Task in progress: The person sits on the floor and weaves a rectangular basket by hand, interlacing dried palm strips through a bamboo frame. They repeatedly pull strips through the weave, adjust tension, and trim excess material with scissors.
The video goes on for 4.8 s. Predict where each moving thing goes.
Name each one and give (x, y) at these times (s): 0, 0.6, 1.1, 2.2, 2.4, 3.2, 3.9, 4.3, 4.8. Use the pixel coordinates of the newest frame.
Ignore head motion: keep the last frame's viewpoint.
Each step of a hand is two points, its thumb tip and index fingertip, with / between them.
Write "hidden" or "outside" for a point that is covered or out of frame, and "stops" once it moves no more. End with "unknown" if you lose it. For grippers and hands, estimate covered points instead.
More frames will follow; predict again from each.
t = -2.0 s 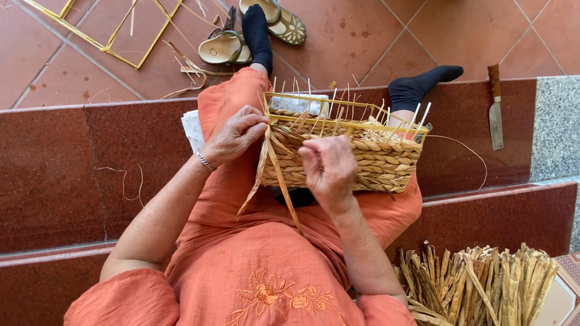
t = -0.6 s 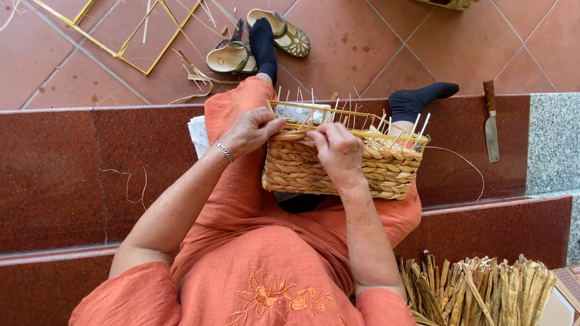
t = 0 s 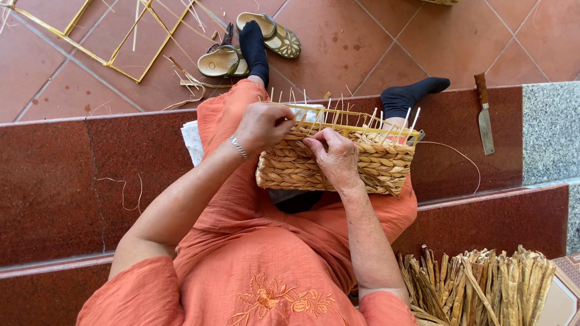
left hand: (292, 122)/(291, 120) (287, 142)/(282, 133) (276, 139)/(273, 136) (274, 148)/(295, 128) (284, 157)/(294, 135) (282, 137)/(280, 132) (287, 133)/(282, 125) (286, 134)/(282, 127) (295, 129)/(306, 111)
right hand: (305, 141)/(315, 141) (306, 127)/(309, 123) (292, 131)/(308, 131) (307, 147)/(307, 138) (302, 136)/(302, 130) (297, 140)/(313, 143) (309, 142)/(329, 144) (304, 162)/(311, 157) (319, 140)/(330, 141)

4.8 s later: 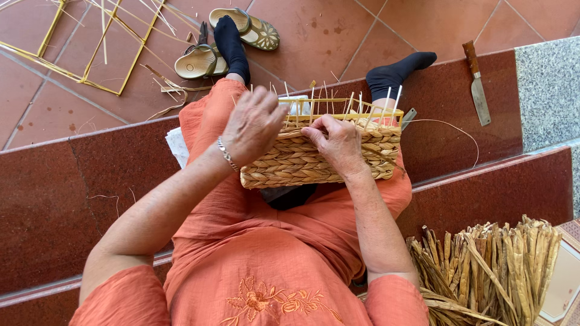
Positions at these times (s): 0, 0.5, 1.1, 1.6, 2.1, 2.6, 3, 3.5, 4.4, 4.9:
rectangular woven basket with yellow frame: (322, 145) (322, 145) (320, 145) (321, 144) (319, 145) (320, 146) (318, 144) (316, 145) (311, 137) (271, 149)
left hand: (277, 123)/(286, 104) (274, 146)/(294, 124) (279, 143)/(278, 140) (286, 124)/(285, 101) (283, 124)/(284, 123) (286, 149)/(298, 130) (289, 137)/(292, 129) (290, 120)/(287, 117) (230, 119)/(225, 104) (205, 126)/(200, 106)
right hand: (304, 131)/(316, 131) (302, 130)/(311, 127) (291, 125)/(308, 123) (312, 134)/(324, 136) (308, 149)/(313, 146) (303, 135)/(308, 132) (307, 127)/(315, 122) (311, 135)/(326, 137) (357, 128)/(392, 115) (348, 145)/(374, 141)

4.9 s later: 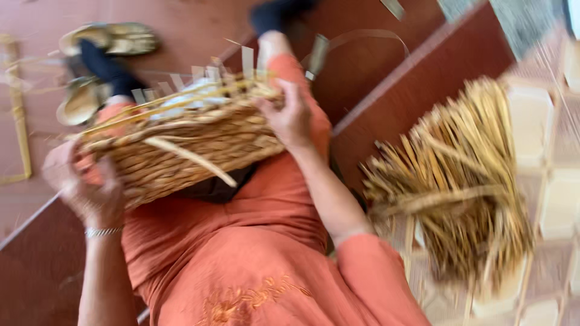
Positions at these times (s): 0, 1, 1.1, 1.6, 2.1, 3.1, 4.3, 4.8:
rectangular woven basket with yellow frame: (181, 145) (176, 142) (182, 140) (192, 132) (192, 132) (192, 132) (198, 119) (199, 118)
long dried palm strip: hidden hidden (399, 170) (322, 135) (283, 165) (223, 118) (232, 108) (232, 110)
left hand: (100, 159)/(77, 142) (96, 145)/(99, 141) (95, 150)/(96, 145) (254, 165)/(251, 154) (206, 204)/(208, 199) (165, 156)/(165, 142) (158, 133)/(153, 131) (153, 100)/(144, 80)
right hand: (256, 100)/(280, 82) (375, 158)/(379, 153) (374, 152)/(379, 149) (255, 159)/(257, 155) (230, 202)/(242, 192) (265, 111)/(264, 102) (167, 110)/(179, 106) (182, 110)/(184, 100)

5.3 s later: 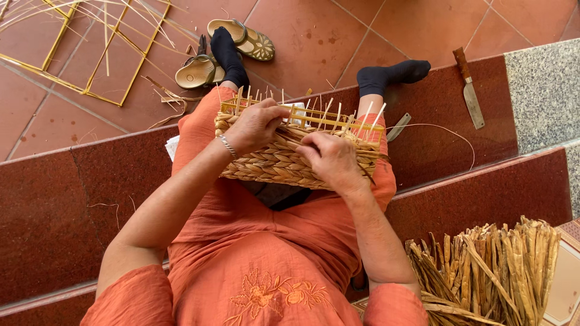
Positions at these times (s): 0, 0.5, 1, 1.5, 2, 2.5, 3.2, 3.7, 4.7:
left hand: (283, 119)/(288, 113) (289, 125)/(290, 110) (284, 124)/(279, 119) (289, 123)/(294, 104) (288, 124)/(286, 104) (292, 128)/(293, 110) (296, 139)/(295, 125) (283, 130)/(299, 120) (295, 130)/(299, 133)
right hand: (298, 148)/(305, 143) (307, 118)/(309, 115) (298, 135)/(314, 138) (320, 170)/(330, 150) (329, 179)/(330, 168) (342, 137)/(332, 129) (319, 154)/(321, 152) (300, 132)/(298, 122) (300, 142)/(306, 126)

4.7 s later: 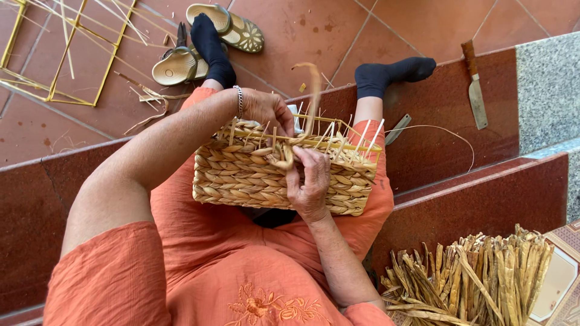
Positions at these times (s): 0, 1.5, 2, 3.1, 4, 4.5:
left hand: (286, 140)/(290, 142) (284, 117)/(268, 122) (295, 141)/(287, 139) (322, 127)/(321, 121) (276, 147)/(289, 137) (281, 162)/(291, 146)
right hand: (290, 163)/(296, 148) (282, 162)/(286, 150) (283, 164)/(286, 158) (311, 158)/(316, 141) (319, 155)/(319, 158) (321, 175)/(335, 176)

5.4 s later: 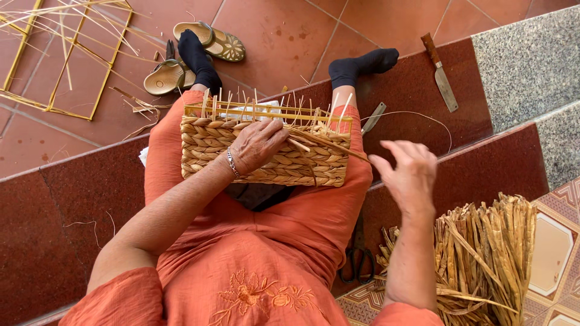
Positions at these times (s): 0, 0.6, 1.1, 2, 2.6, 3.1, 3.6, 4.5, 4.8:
rectangular woven basket with yellow frame: (266, 145) (266, 145) (266, 145) (266, 147) (267, 147) (267, 149) (265, 155) (242, 158) (286, 171)
long dried palm strip: hidden hidden hidden hidden hidden hidden hidden (441, 282) (411, 242)
left hand: (281, 144)/(286, 133) (275, 130)/(272, 125) (278, 123)/(279, 108) (281, 140)/(280, 138) (281, 125)/(279, 115) (282, 127)/(279, 124) (279, 129)/(278, 128) (254, 132)/(258, 114) (303, 163)/(316, 145)
right hand: (372, 159)/(383, 145) (288, 144)/(291, 138) (289, 131)/(292, 124) (295, 131)/(307, 136) (304, 134)/(317, 136) (293, 141)/(299, 139) (322, 157)/(332, 160) (423, 236)/(427, 238) (376, 200)/(381, 202)

